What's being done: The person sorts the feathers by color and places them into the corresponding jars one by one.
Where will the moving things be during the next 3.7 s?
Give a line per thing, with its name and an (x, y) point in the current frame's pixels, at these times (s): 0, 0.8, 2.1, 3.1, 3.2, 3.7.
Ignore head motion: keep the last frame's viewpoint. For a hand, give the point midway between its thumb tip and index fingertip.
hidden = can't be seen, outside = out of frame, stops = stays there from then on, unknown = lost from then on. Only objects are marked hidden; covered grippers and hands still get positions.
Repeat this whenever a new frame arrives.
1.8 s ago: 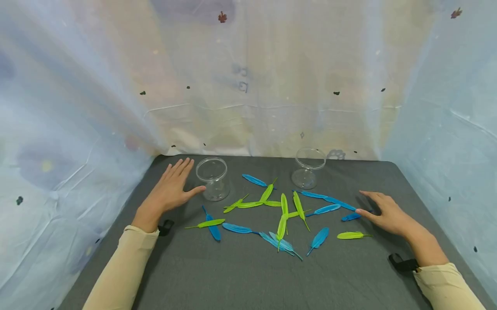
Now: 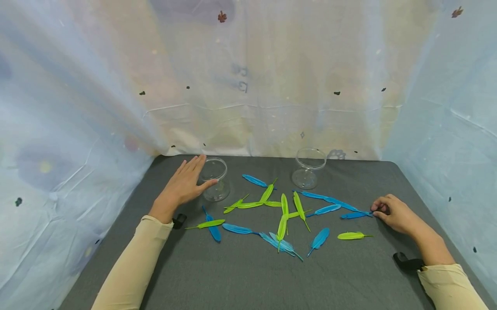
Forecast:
blue feather: (354, 216) (354, 209) (336, 203) (312, 198) (310, 198) (295, 186)
blue feather: (339, 203) (338, 202) (339, 199) (329, 209) stops
right hand: (371, 214) (372, 213) (358, 199) (338, 197) (335, 194) (314, 179)

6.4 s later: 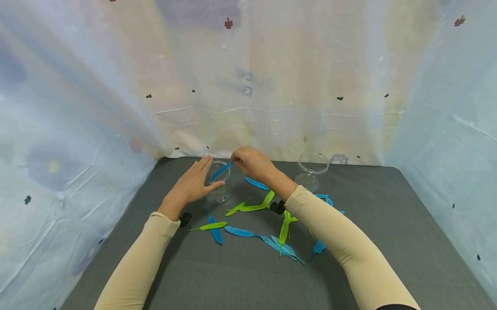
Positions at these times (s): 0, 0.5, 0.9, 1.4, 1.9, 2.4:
blue feather: (221, 172) (220, 183) (222, 190) stops
right hand: (230, 163) (223, 168) (234, 168) (249, 172) (260, 178) (264, 185)

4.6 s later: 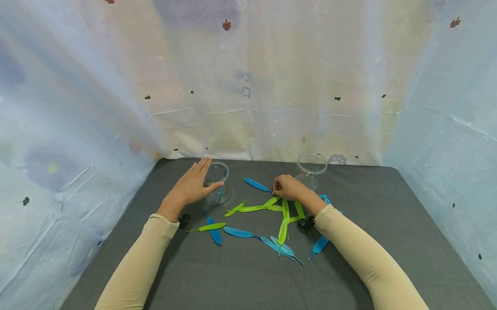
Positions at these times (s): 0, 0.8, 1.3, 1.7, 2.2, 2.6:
blue feather: (256, 184) (256, 179) (255, 181) (255, 174) (251, 167) (246, 160)
right hand: (271, 195) (271, 188) (267, 179) (267, 171) (265, 163) (262, 155)

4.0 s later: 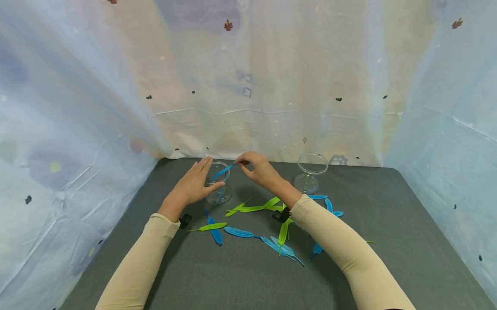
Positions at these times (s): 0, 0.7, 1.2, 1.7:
blue feather: (222, 172) (221, 184) (220, 189) (220, 189)
right hand: (234, 165) (224, 170) (238, 165) (255, 169)

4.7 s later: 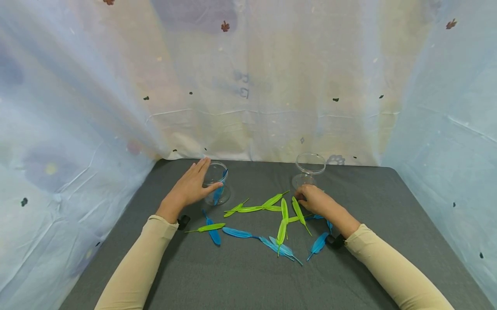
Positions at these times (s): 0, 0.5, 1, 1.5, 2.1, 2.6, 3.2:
blue feather: (329, 224) (329, 224) (329, 224) (329, 224) (325, 220) (315, 216) (310, 214)
right hand: (294, 202) (298, 203) (300, 205) (299, 201) (294, 190) (286, 184) (278, 178)

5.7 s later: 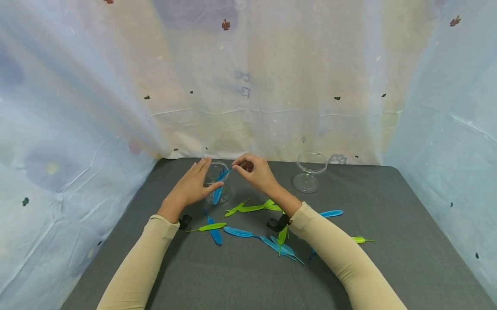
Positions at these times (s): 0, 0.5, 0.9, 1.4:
blue feather: (221, 178) (217, 189) stops
right hand: (230, 167) (231, 171) (242, 172) (254, 181)

